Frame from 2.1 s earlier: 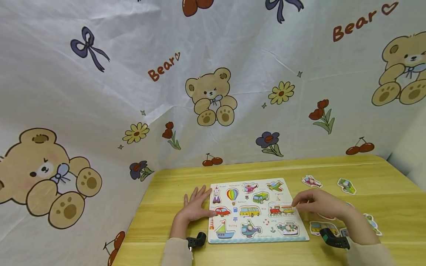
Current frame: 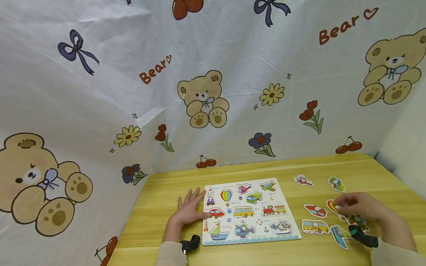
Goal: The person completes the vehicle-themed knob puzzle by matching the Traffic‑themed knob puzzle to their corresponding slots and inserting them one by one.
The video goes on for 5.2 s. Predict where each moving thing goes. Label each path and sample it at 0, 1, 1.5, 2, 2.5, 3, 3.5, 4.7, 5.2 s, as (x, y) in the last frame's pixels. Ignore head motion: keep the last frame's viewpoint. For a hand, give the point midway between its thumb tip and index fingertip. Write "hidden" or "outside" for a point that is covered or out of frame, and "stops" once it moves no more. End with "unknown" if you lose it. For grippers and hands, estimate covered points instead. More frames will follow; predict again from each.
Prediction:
striped hot-air balloon puzzle piece: (335, 208) (328, 201) (321, 199) (311, 195) (296, 193) (277, 193) (248, 193) (225, 196) (224, 196)
right hand: (342, 208) (331, 200) (325, 198) (315, 196) (301, 194) (280, 194) (252, 194) (230, 197) (228, 197)

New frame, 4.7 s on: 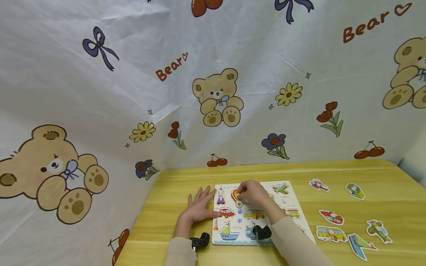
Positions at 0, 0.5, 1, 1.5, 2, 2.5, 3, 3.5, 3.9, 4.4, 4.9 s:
right hand: (241, 197) (239, 197) (238, 197) (239, 198) (238, 198) (242, 197) (262, 191) (293, 185) (310, 183) (323, 182) (328, 183)

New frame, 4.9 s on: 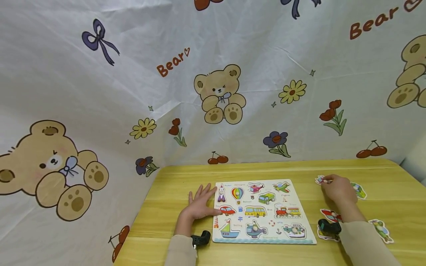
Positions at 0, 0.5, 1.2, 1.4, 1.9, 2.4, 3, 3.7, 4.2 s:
pink helicopter puzzle piece: (322, 181) (321, 182) (318, 183) (315, 181) (298, 176) (278, 179) (263, 183) (253, 188) (253, 188)
right hand: (330, 183) (329, 183) (326, 184) (322, 182) (304, 177) (283, 180) (268, 184) (258, 187) (257, 188)

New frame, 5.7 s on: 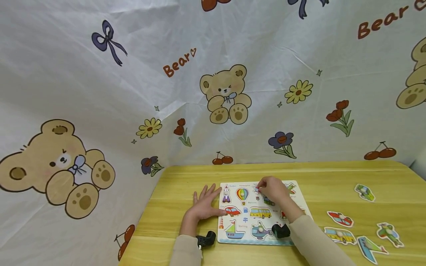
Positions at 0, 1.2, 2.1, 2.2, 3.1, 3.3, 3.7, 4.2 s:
right hand: (262, 190) (264, 188) (281, 188) (283, 188) (314, 189) (320, 189) (336, 198) (340, 215)

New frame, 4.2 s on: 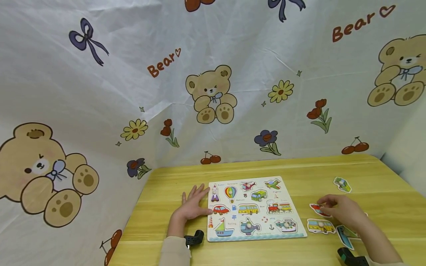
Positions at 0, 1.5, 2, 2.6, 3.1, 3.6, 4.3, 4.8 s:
red car puzzle piece: (321, 210) (307, 202) (296, 201) (280, 200) (270, 199) (256, 200) (239, 202) (227, 204)
right hand: (321, 206) (309, 203) (297, 200) (283, 199) (272, 200) (259, 202) (242, 203) (229, 205)

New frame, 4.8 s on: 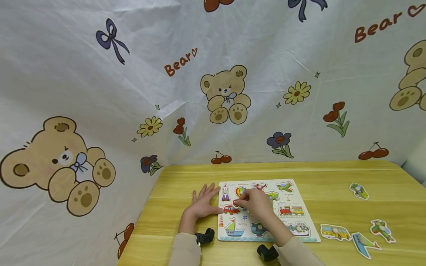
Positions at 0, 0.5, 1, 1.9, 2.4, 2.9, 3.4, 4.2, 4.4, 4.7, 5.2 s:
red car puzzle piece: (238, 204) (230, 209) stops
right hand: (240, 205) (232, 209) (230, 210) (230, 211) (232, 209) (243, 204) (268, 204) (312, 213) (319, 216) (326, 222) (329, 232)

